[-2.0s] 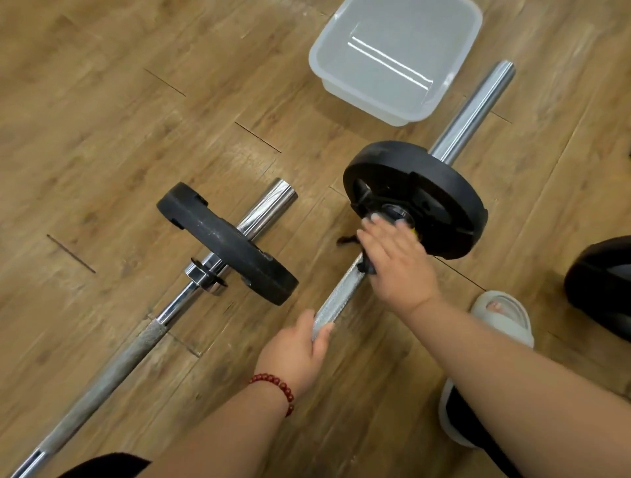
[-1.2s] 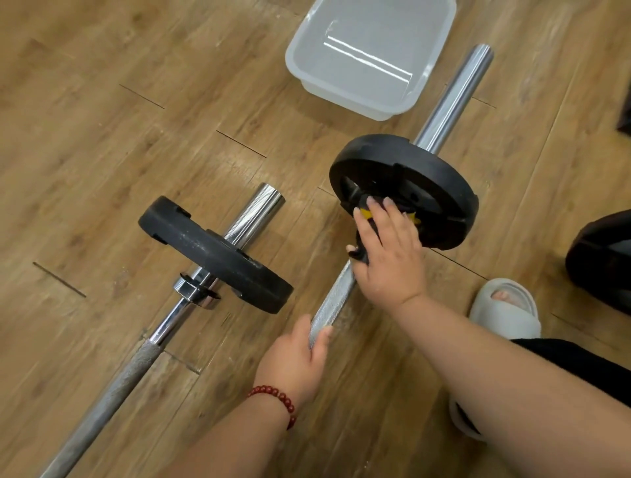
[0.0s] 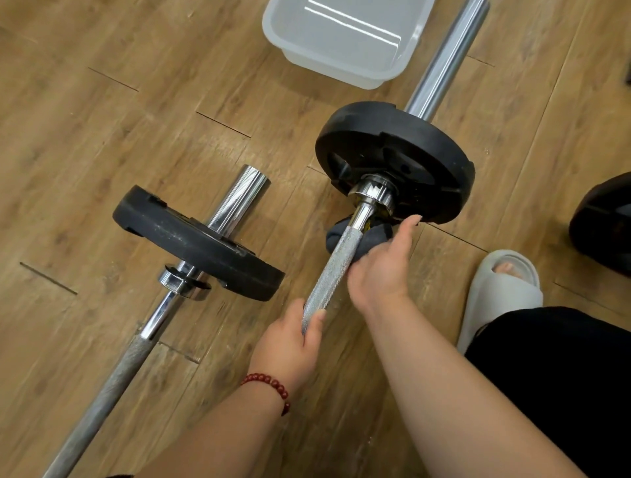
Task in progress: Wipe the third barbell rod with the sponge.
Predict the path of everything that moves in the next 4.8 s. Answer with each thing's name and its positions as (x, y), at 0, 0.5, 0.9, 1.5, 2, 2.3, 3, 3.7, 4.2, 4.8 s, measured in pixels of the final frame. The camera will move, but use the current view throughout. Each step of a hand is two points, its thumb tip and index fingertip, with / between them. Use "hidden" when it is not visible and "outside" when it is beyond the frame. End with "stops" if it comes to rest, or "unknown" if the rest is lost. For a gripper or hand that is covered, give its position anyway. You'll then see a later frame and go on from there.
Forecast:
dark gray and yellow sponge: (359, 238) (338, 226) (338, 231) (330, 257) (338, 236) (337, 253) (327, 245) (315, 285) (316, 284) (321, 290)
left hand: (322, 308)/(313, 305) (321, 308)/(312, 305) (320, 309)/(312, 306) (323, 310)/(313, 315) (323, 310)/(312, 313) (323, 309)/(312, 312) (312, 307)/(304, 310) (301, 344)/(284, 352) (292, 360)/(267, 354) (283, 367)/(264, 367)
right hand: (406, 219)/(362, 231) (361, 201)/(343, 214) (352, 210)/(334, 223) (342, 226)/(335, 239) (356, 202)/(354, 217) (341, 219)/(349, 228) (327, 289)/(310, 250) (347, 284)/(290, 295) (356, 278)/(310, 312) (350, 294)/(303, 298)

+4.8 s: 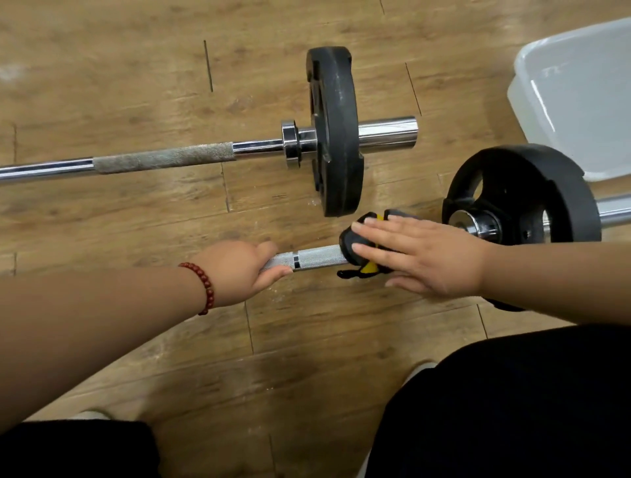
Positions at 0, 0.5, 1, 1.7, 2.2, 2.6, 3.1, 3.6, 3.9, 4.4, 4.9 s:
dark gray and yellow sponge: (371, 246) (386, 249) (383, 250) (329, 241) (302, 248) (265, 257) (279, 269) (274, 289) (216, 299) (207, 293) (197, 296)
left hand: (289, 265)/(273, 255) (289, 267)/(271, 259) (290, 265)/(271, 259) (247, 274)/(252, 241) (216, 269)/(218, 251) (165, 278)/(177, 266) (169, 301)/(176, 285) (149, 319)/(151, 300) (147, 321)/(135, 307) (154, 311)/(135, 302) (88, 329)/(131, 302)
right hand: (386, 273)/(354, 237) (414, 267)/(367, 242) (391, 268)/(348, 245) (349, 257)/(307, 247) (320, 254)/(277, 241) (269, 257)/(229, 228) (261, 273)/(244, 252) (243, 283)/(244, 285) (185, 302)/(177, 292) (180, 297)/(169, 285) (172, 305)/(154, 282)

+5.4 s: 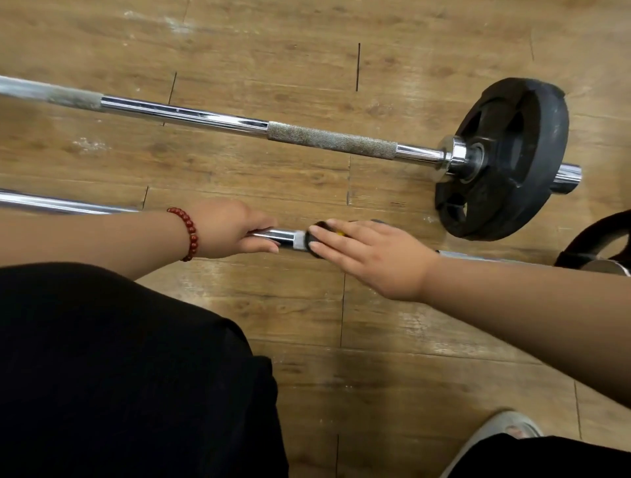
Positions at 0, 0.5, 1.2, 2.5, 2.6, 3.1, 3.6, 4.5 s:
dark gray and yellow sponge: (340, 239) (370, 217) (409, 219) (307, 223) (319, 223) (289, 227) (276, 229) (259, 209)
left hand: (279, 246)/(277, 232) (275, 215)/(262, 203) (271, 206)/(264, 201) (224, 208)/(227, 188) (210, 206)/(211, 196) (178, 204)/(184, 197) (179, 216)/(176, 211) (154, 200)/(168, 184)
right hand: (355, 261)/(319, 236) (382, 238)/(346, 217) (413, 244)/(374, 220) (314, 232)/(279, 210) (328, 238)/(292, 212) (271, 223)/(258, 200) (245, 220)/(241, 217) (230, 213)/(231, 217)

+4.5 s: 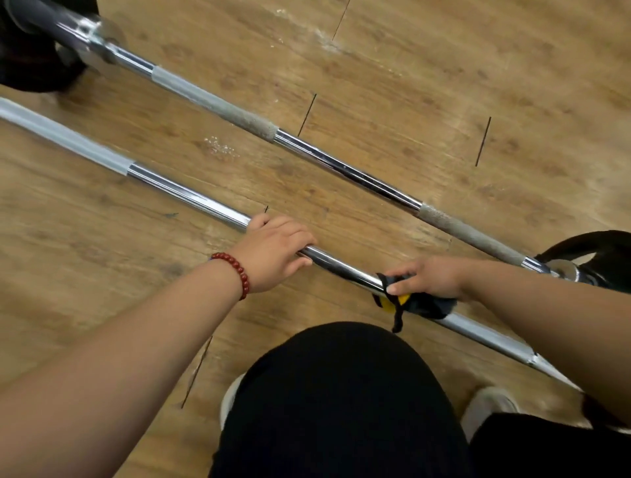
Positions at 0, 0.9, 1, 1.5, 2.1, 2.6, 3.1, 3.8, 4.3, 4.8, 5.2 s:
dark gray and yellow sponge: (412, 300) (380, 277) (404, 283) (387, 281) (371, 277) (364, 254) (324, 234) (290, 226) (279, 223) (286, 229) (217, 205)
left hand: (315, 258)/(321, 238) (316, 246)/(305, 222) (316, 241)/(302, 219) (318, 245)/(307, 218) (315, 243)/(308, 216) (298, 237)/(305, 211) (251, 220)/(266, 189) (195, 197)/(200, 178) (170, 182)/(169, 168) (156, 178)/(170, 151) (130, 169)/(135, 158)
right hand: (383, 292)/(377, 292) (348, 272)/(344, 267) (368, 276)/(369, 278) (364, 279)/(357, 265) (350, 275)/(353, 266) (340, 269)/(322, 228) (286, 247)/(269, 206) (270, 241)/(252, 196) (254, 237)/(234, 191) (264, 246)/(243, 207) (208, 217)/(183, 169)

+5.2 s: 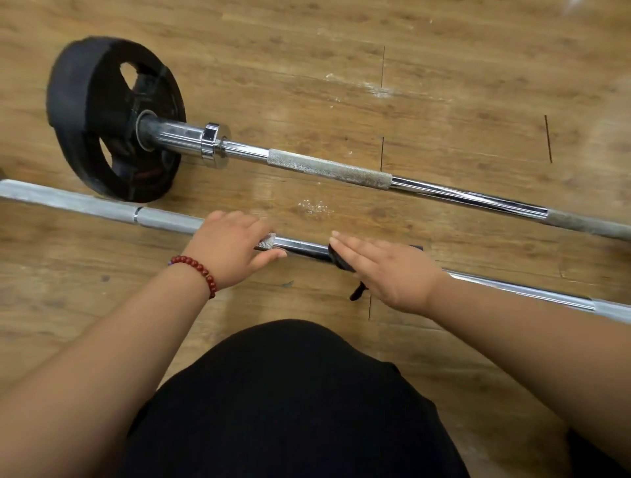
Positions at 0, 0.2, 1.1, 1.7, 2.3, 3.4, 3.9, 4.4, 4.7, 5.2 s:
dark gray and yellow sponge: (367, 262) (353, 267) (355, 267) (293, 259) (332, 250) (300, 246) (247, 260) (215, 296) (208, 305) (176, 299)
left hand: (283, 250)/(269, 237) (274, 246)/(258, 235) (271, 252)/(254, 242) (265, 252)/(262, 227) (240, 246)/(227, 232) (199, 236)/(206, 217) (198, 255)/(192, 230) (136, 275)/(143, 254) (114, 293)/(117, 260) (95, 287)/(102, 253)
right hand: (355, 276)/(328, 236) (338, 260)/(321, 232) (317, 261)/(312, 253) (266, 254)/(255, 231) (321, 272)/(287, 234) (293, 266)/(249, 222) (240, 265)/(218, 223) (183, 288)/(171, 278) (169, 297)/(165, 302) (137, 292)/(131, 298)

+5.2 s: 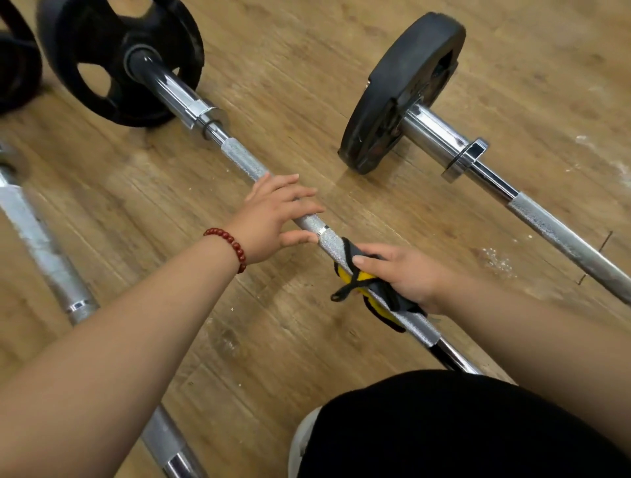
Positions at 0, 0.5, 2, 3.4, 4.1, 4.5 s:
dark gray and yellow sponge: (377, 286) (361, 260) (358, 242) (271, 136) (260, 113) (273, 119)
left hand: (321, 235)/(323, 204) (309, 216)/(316, 191) (275, 166)/(272, 143) (232, 99)/(234, 61) (231, 96)/(239, 57) (224, 77)/(242, 50)
right hand: (349, 259)/(336, 259) (356, 275)/(353, 223) (346, 241)/(344, 200) (283, 159)/(275, 112) (279, 133)/(253, 81) (281, 156)/(270, 89)

